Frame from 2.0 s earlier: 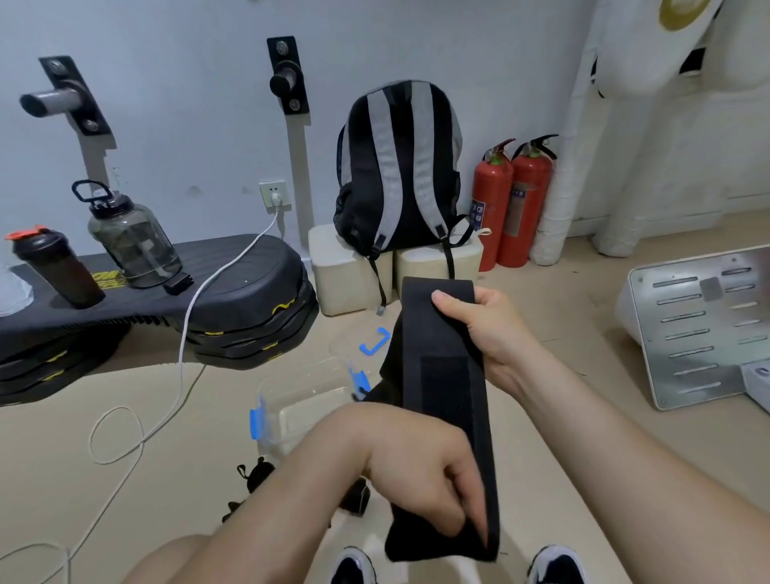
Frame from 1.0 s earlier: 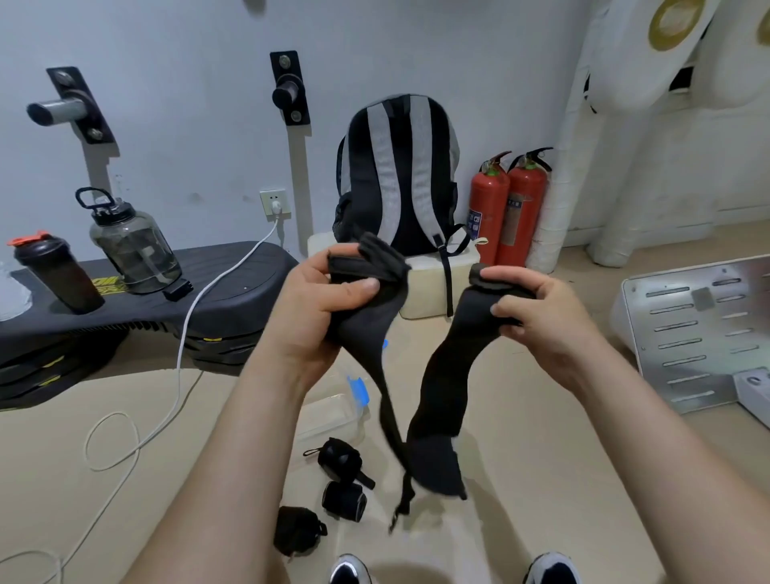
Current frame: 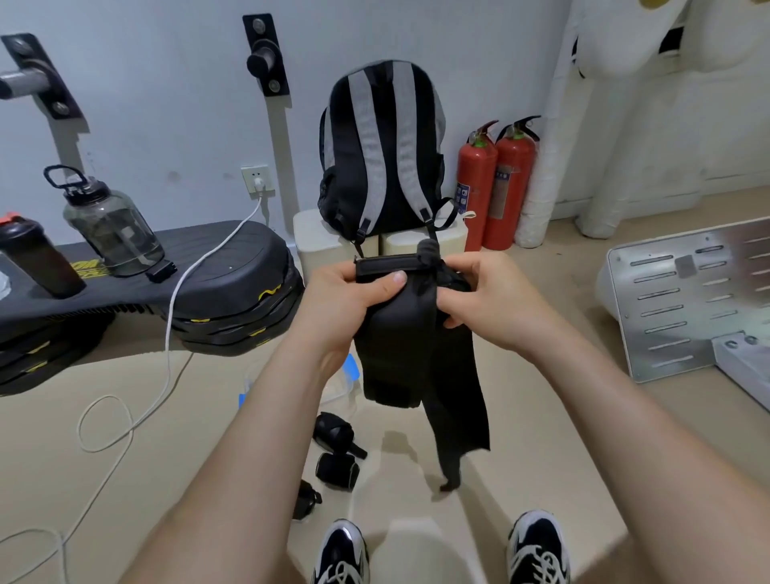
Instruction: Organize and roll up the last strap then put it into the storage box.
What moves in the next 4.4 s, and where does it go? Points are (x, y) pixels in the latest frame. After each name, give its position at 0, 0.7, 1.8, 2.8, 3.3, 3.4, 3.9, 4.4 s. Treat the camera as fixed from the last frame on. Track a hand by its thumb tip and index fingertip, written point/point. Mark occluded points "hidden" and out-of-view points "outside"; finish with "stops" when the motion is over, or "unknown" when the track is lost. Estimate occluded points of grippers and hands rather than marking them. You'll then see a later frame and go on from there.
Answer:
black wrist strap with yellow logo: (397, 337) (410, 323) (425, 348) (423, 339) (346, 323) (328, 350) (353, 324) (359, 361)
black wrist strap with yellow logo: (457, 391) (440, 453) (473, 419) (455, 416) (512, 373) (525, 373) (473, 409) (448, 431)
left hand: (403, 279)/(401, 269) (349, 228)/(366, 230) (393, 446)/(432, 349) (386, 304)/(413, 332) (340, 276)/(360, 268) (354, 307)/(376, 309) (369, 313)/(396, 292) (426, 270)/(377, 315)
right hand: (432, 291)/(420, 292) (426, 284)/(427, 311) (436, 293)/(426, 302) (455, 286)/(445, 276) (464, 286)/(462, 296) (480, 283)/(472, 303) (427, 289)/(420, 283) (431, 268)/(420, 277)

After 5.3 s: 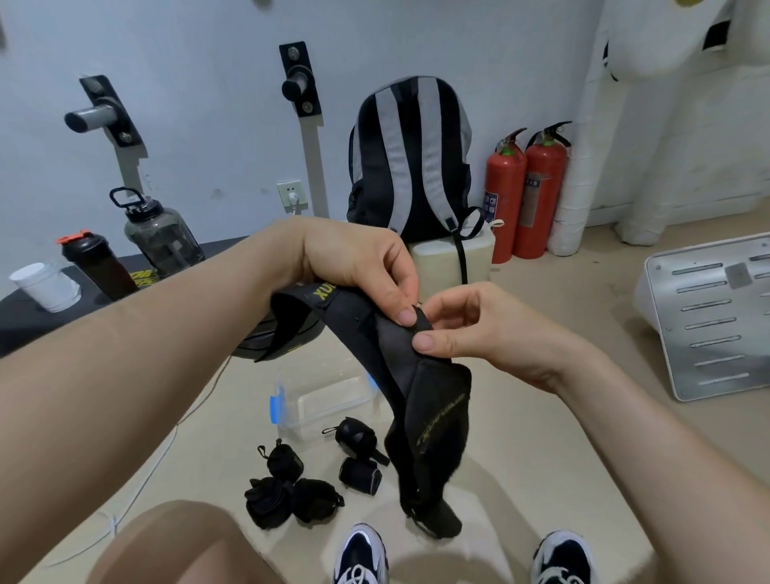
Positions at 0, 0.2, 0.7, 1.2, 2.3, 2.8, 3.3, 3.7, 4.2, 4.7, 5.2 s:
black wrist strap with yellow logo: (355, 331) (354, 345) (372, 370) (372, 299) (369, 266) (374, 265) (364, 263) (346, 257) (356, 274) (349, 250) (428, 349)
black wrist strap with yellow logo: (433, 409) (432, 411) (416, 380) (431, 349) (399, 375) (398, 371) (393, 380) (385, 395) (412, 379) (376, 423) (408, 462)
left hand: (408, 327)/(405, 326) (437, 279)/(388, 320) (360, 275)/(322, 345) (353, 265)/(360, 236) (385, 275)/(372, 241) (369, 263)/(369, 247) (360, 238)/(364, 237) (338, 229)/(337, 248) (352, 234)/(390, 251) (405, 236)/(350, 236) (412, 294)/(437, 315)
right hand: (414, 347)/(412, 345) (413, 332)/(418, 342) (415, 306)/(402, 312) (411, 274)/(416, 286) (389, 274)/(388, 297) (387, 282)/(378, 296) (373, 307)/(366, 299) (365, 314)/(354, 312) (376, 298)/(366, 305) (360, 369)/(346, 354) (436, 291)/(426, 287)

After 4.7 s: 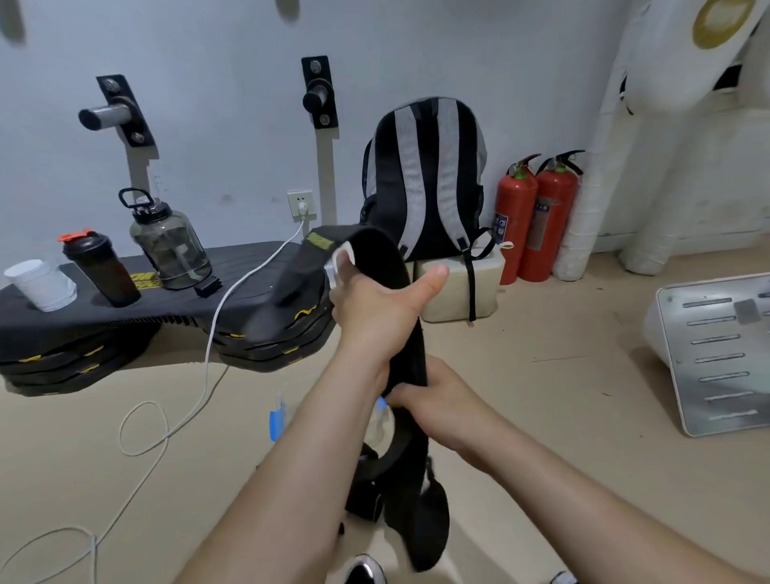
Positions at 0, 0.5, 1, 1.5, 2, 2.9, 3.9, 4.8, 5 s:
black wrist strap with yellow logo: (385, 271) (461, 378) (442, 363) (425, 351) (431, 351) (477, 351) (455, 293) (489, 482) (491, 485)
black wrist strap with yellow logo: (409, 458) (440, 502) (463, 466) (405, 437) (430, 456) (458, 457) (441, 360) (457, 562) (447, 582)
left hand: (450, 260)/(383, 255) (449, 319)/(470, 342) (406, 324)/(412, 306) (413, 325)/(414, 321) (412, 333)/(417, 308) (438, 439)/(459, 404) (418, 347)/(438, 343) outside/(452, 580) outside
right hand: (391, 397)/(375, 380) (471, 317)/(458, 312) (440, 341)/(427, 352) (428, 362)/(415, 326) (444, 333)/(438, 351) (525, 298)/(499, 278) (473, 246)/(481, 225) (475, 514)/(490, 499) (461, 538)/(483, 562)

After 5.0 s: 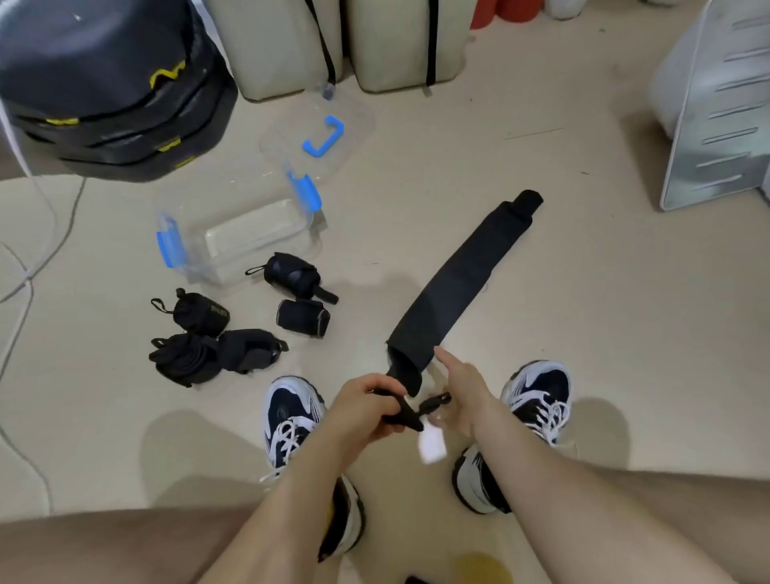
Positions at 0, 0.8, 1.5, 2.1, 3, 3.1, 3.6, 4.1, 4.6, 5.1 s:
black wrist strap with yellow logo: (455, 287) (454, 311) (446, 309) (444, 311) (434, 317) (433, 319) (427, 324) (421, 331) (422, 336) (417, 345)
black wrist strap with yellow logo: (404, 385) (387, 414) (379, 411) (375, 409) (369, 415) (367, 415) (365, 426) hidden hidden hidden
left hand: (391, 410)/(405, 397) (360, 414)/(369, 406) (364, 414)/(363, 417) (355, 420)/(362, 402) (354, 415)/(358, 404) (357, 411)/(356, 408) (361, 411)/(352, 411) (358, 417)/(347, 419) (358, 412)/(361, 400) (363, 423)/(372, 432)
right hand: (419, 344)/(441, 358) (379, 444)/(382, 432) (377, 416)/(376, 430) (371, 421)/(366, 422) (367, 428)/(362, 427) (372, 423)/(364, 427) (365, 431)/(371, 428) (367, 425)/(358, 435) (363, 441)/(385, 431) (376, 455)/(383, 432)

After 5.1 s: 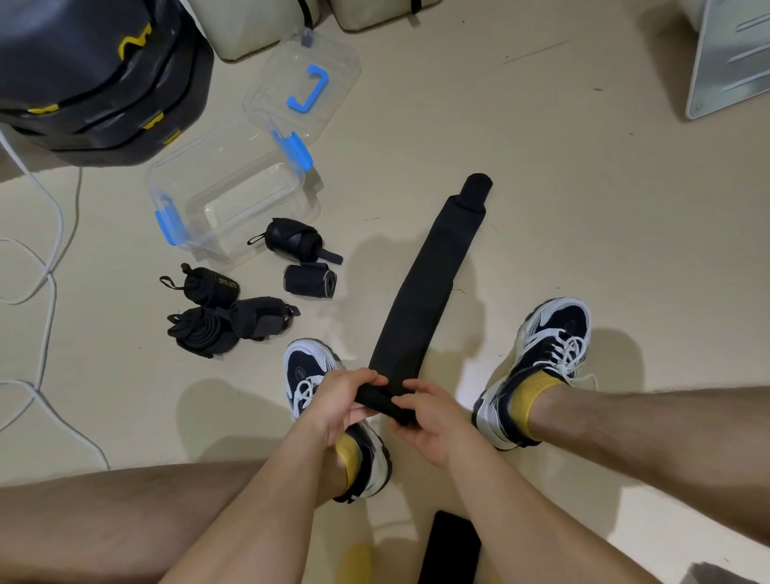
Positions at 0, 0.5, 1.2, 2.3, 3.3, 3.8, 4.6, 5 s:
black wrist strap with yellow logo: (423, 295) (423, 296) (427, 300) (390, 219) outside hidden outside outside
left hand: (377, 376)/(387, 383) (373, 401)/(380, 383) (382, 370)/(383, 380) (381, 224)/(380, 183) outside unknown
right hand: (392, 404)/(398, 383) (393, 390)/(390, 390) (397, 386)/(392, 382) (397, 182)/(384, 190) outside unknown

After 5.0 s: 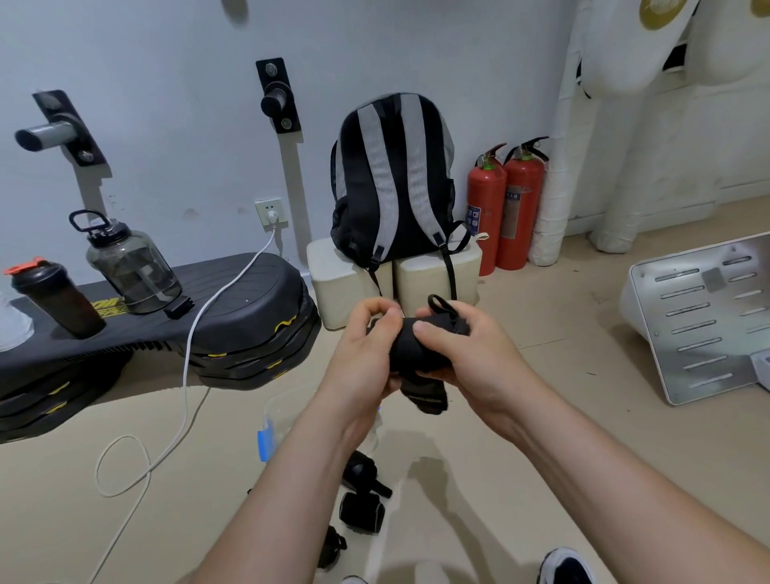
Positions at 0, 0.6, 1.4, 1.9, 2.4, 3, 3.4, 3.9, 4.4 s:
black wrist strap with yellow logo: (419, 349) (422, 345) (419, 345) (423, 344) (429, 338) (421, 336) (425, 329) (423, 332) (415, 322)
left hand: (400, 314)/(407, 316) (425, 321)/(419, 315) (410, 325)/(409, 345) (407, 314)/(419, 362) (445, 355)/(430, 321) (417, 312)/(391, 284) (437, 360)/(405, 272) (407, 298)/(406, 286) (437, 345)/(401, 268)
right hand: (413, 327)/(413, 317) (433, 310)/(442, 313) (428, 331)/(411, 312) (406, 347)/(401, 325) (431, 307)/(460, 299) (426, 315)/(428, 304) (434, 305)/(450, 276) (411, 321)/(415, 299) (425, 307)/(431, 291)

